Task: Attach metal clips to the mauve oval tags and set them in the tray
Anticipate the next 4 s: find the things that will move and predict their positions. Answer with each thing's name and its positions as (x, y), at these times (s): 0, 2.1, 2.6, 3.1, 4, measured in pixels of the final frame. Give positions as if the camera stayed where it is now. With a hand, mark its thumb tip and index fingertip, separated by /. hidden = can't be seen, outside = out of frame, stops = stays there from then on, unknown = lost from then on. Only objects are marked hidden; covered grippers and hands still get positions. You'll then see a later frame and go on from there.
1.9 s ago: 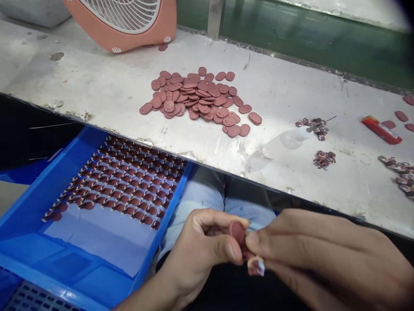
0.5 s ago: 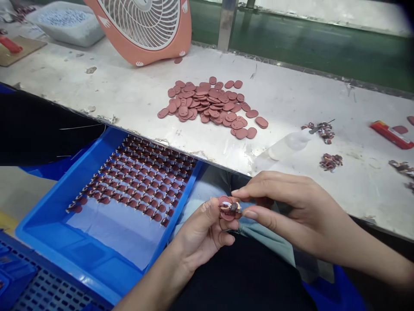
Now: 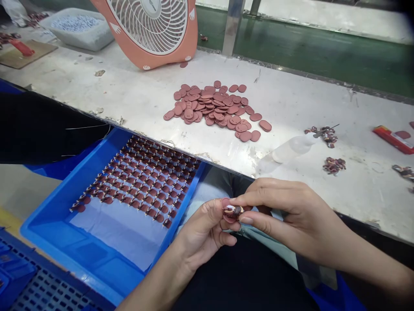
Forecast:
mauve oval tag: (230, 213) hidden hidden (66, 215) (66, 215)
small brown and white clip piece: (234, 210) hidden hidden (60, 212) (60, 212)
left hand: (223, 202)/(233, 212) (69, 221)/(60, 218) (71, 216)/(62, 215) (181, 150)/(182, 142) (260, 193)/(264, 199)

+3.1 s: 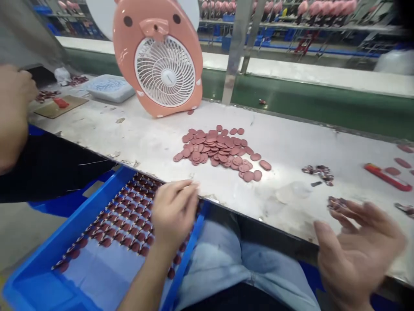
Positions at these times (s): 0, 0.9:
left hand: (192, 193)/(193, 185) (275, 247)/(280, 252)
right hand: (315, 217)/(368, 197) (288, 246)/(280, 241)

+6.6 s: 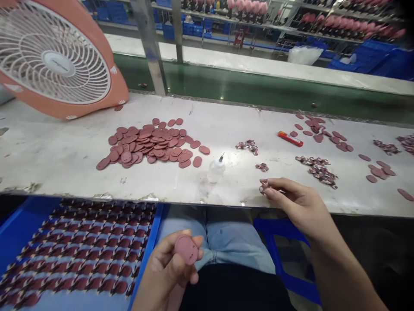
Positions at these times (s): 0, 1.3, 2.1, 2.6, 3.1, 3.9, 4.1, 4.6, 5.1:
mauve oval tag: (186, 251) (189, 260) (186, 278) (190, 287) (180, 274) (178, 260) (176, 258) (168, 279) (168, 287)
small brown and white clip piece: (264, 187) (199, 264) (203, 301) hidden hidden (185, 258) (178, 254) (190, 283) (191, 296)
left hand: (191, 247)/(189, 233) (183, 263)/(196, 257) (194, 298)/(190, 267) (197, 309)/(188, 275) (180, 291)/(188, 262) (167, 257)/(187, 249) (164, 251)/(182, 252) (179, 301)/(167, 262) (183, 307)/(170, 272)
right hand: (264, 189)/(261, 187) (207, 267)/(199, 271) (215, 297)/(200, 294) unknown

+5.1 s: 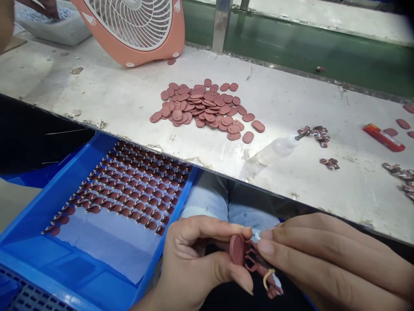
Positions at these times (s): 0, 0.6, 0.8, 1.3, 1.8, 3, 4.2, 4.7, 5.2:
mauve oval tag: (237, 251) (233, 252) (233, 252) (231, 249) (228, 241) (223, 204) hidden hidden hidden
small brown and white clip piece: (264, 270) (255, 272) (255, 272) (253, 270) (248, 262) (228, 212) hidden hidden hidden
left hand: (258, 277)/(238, 236) (257, 274)/(240, 239) (251, 270)/(240, 237) (257, 266)/(239, 237) (251, 262)/(234, 228) (208, 197)/(221, 196) unknown

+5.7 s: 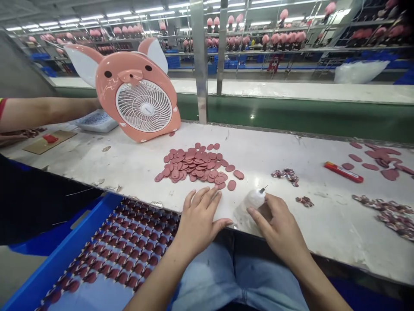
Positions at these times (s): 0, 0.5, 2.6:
mauve oval tag: (220, 186) (227, 220) (222, 270)
clear needle-tip glue bottle: (253, 202) (281, 215) outside
left hand: (233, 220)/(223, 195) (226, 232)/(239, 225) (223, 288)/(223, 259)
right hand: (250, 207)/(253, 196) (276, 218)/(269, 208) (301, 274)/(309, 298)

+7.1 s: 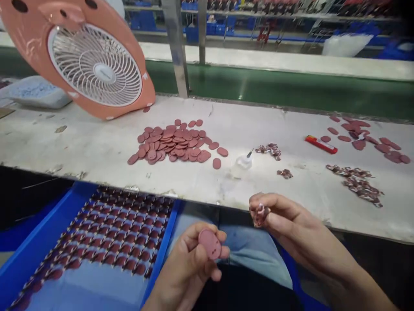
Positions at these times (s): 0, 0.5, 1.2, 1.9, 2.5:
mauve oval tag: (210, 244) (209, 269) (209, 260) (208, 253) (210, 253)
small brown and white clip piece: (260, 215) (224, 263) (218, 262) (215, 251) (218, 249)
left hand: (209, 243)/(213, 231) (206, 273)/(214, 269) (205, 260)/(214, 267) (206, 253)/(214, 256) (210, 251)/(217, 252)
right hand: (265, 214)/(256, 209) (226, 271)/(223, 265) (226, 271)/(224, 273) (220, 258)/(221, 264) (221, 254)/(222, 259)

